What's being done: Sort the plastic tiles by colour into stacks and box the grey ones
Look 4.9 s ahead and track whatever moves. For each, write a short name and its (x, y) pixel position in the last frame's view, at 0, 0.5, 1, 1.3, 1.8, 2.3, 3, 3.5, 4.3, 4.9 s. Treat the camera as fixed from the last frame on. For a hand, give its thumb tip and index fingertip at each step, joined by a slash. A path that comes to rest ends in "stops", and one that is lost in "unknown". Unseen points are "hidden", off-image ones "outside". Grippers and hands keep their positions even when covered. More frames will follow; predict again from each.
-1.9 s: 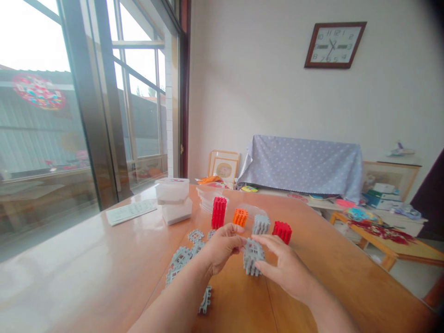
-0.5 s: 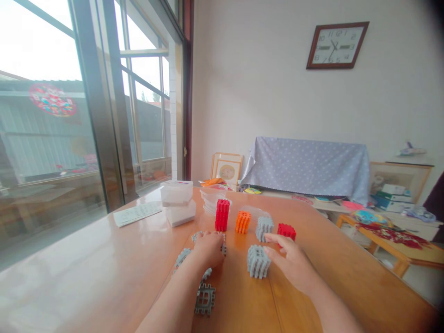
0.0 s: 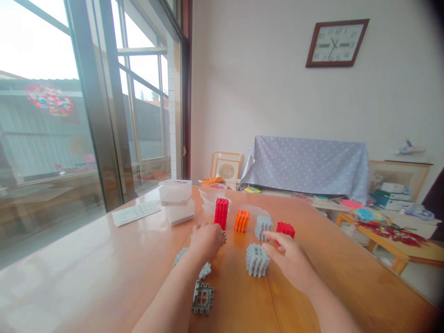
grey plastic tile: (222, 237) (246, 234) (256, 239) (255, 236) (259, 233) (256, 241) (260, 248) (258, 250) (258, 250) hidden
grey plastic tile: hidden hidden hidden hidden (217, 236) hidden hidden hidden (219, 232) (254, 232)
left hand: (221, 234)/(219, 242) (241, 224)/(242, 235) (252, 238)/(246, 230) (252, 240)/(244, 231) (256, 240)/(250, 234) (249, 235)/(245, 235) (246, 235)/(244, 236) (233, 236)/(234, 232) (222, 236)/(219, 240) (249, 234)/(245, 236)
right hand: (266, 245)/(263, 235) (264, 245)/(260, 233) (267, 245)/(258, 232) (270, 244)/(263, 228) (268, 238)/(265, 228) (266, 250)/(263, 228) (268, 259)/(264, 235) (267, 255)/(264, 234) (268, 240)/(265, 233) (262, 245)/(262, 228)

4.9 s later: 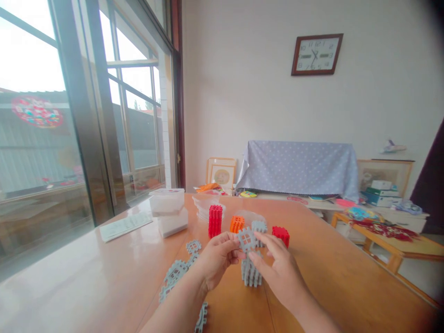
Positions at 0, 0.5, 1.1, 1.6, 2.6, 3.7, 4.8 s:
grey plastic tile: (248, 240) (252, 244) (253, 255) stops
pile of loose grey tiles: (176, 275) (176, 275) (176, 275) (176, 275) (194, 299) (226, 275) (193, 267)
left hand: (242, 242)/(238, 244) (244, 251)/(243, 247) (227, 245)/(228, 242) (204, 245)/(198, 241) (179, 222)/(188, 227) (216, 248)/(212, 256) (232, 226)/(244, 233)
right hand: (255, 253)/(255, 234) (258, 255)/(255, 235) (265, 261)/(256, 245) (264, 253)/(258, 242) (261, 250)/(256, 246) (265, 246)/(257, 247) (266, 243)/(259, 239)

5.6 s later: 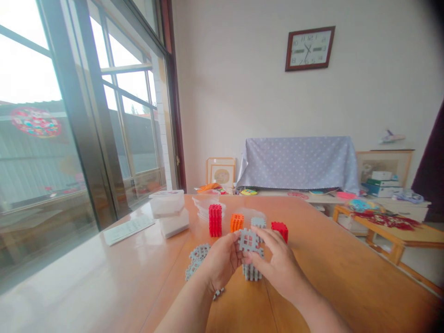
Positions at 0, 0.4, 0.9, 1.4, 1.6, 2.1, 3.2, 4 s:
grey plastic tile: (248, 240) (254, 244) (253, 249) (253, 249) (253, 249) (253, 249) (253, 249) hidden
grey plastic tile: hidden (234, 249) (234, 249) (234, 249) (234, 249) (229, 247) hidden (245, 249)
right hand: (255, 252)/(253, 228) (261, 253)/(257, 236) (263, 246)/(261, 231) (267, 235)/(265, 230) (267, 235)/(265, 230) (267, 236)/(265, 231) (266, 238)/(263, 231) (249, 259)/(247, 233)

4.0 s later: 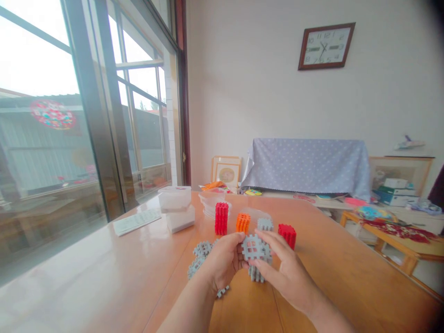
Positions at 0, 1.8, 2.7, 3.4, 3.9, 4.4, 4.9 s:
left hand: (246, 235)/(253, 243) (245, 237)/(259, 238) (246, 231)/(259, 235) (247, 234)/(255, 233) (247, 235)/(250, 235) stops
right hand: (258, 259)/(257, 233) (278, 237)/(256, 237) (275, 238)/(261, 232) (274, 237)/(261, 231) (270, 237)/(267, 230) unknown

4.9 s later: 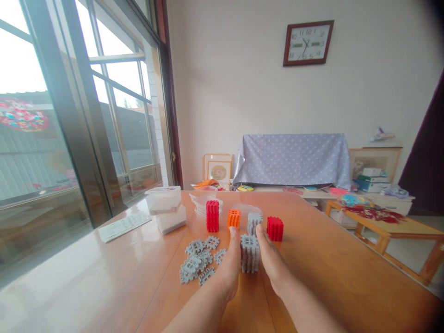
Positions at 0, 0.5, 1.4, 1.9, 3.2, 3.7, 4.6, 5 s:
grey plastic tile: (220, 256) (220, 256) (224, 240) (239, 237) (249, 235) (249, 239) stops
left hand: (234, 231)/(240, 229) (231, 233)/(235, 226) (226, 245)/(223, 242) (232, 232)/(239, 231) (233, 230)/(235, 232) (226, 228)/(226, 230) (208, 230)/(206, 230) (214, 249)/(213, 243)
right hand: (257, 229)/(254, 223) (256, 244)/(255, 225) (272, 224)/(268, 222) (250, 246)/(253, 220) (255, 245)/(254, 222) (255, 246)/(254, 225) (263, 233)/(261, 223) (262, 232)/(259, 225)

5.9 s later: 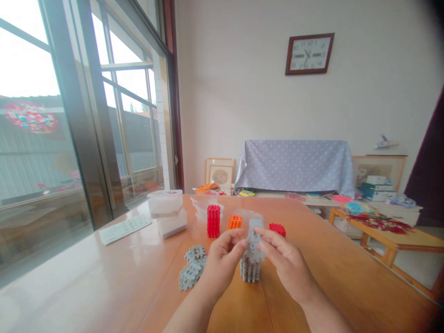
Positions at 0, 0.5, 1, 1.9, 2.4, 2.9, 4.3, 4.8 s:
grey plastic tile: hidden hidden hidden hidden hidden hidden (233, 237) (248, 253)
left hand: (248, 243)/(247, 236) (242, 240)/(240, 246) (233, 236)/(232, 239) (245, 257)/(241, 249) (219, 242)/(220, 238) unknown
right hand: (263, 243)/(256, 230) (256, 251)/(255, 226) (260, 248)/(258, 230) (265, 253)/(268, 260) (268, 247)/(271, 255) (266, 248)/(266, 255) (269, 239)/(265, 236) (254, 266)/(245, 240)

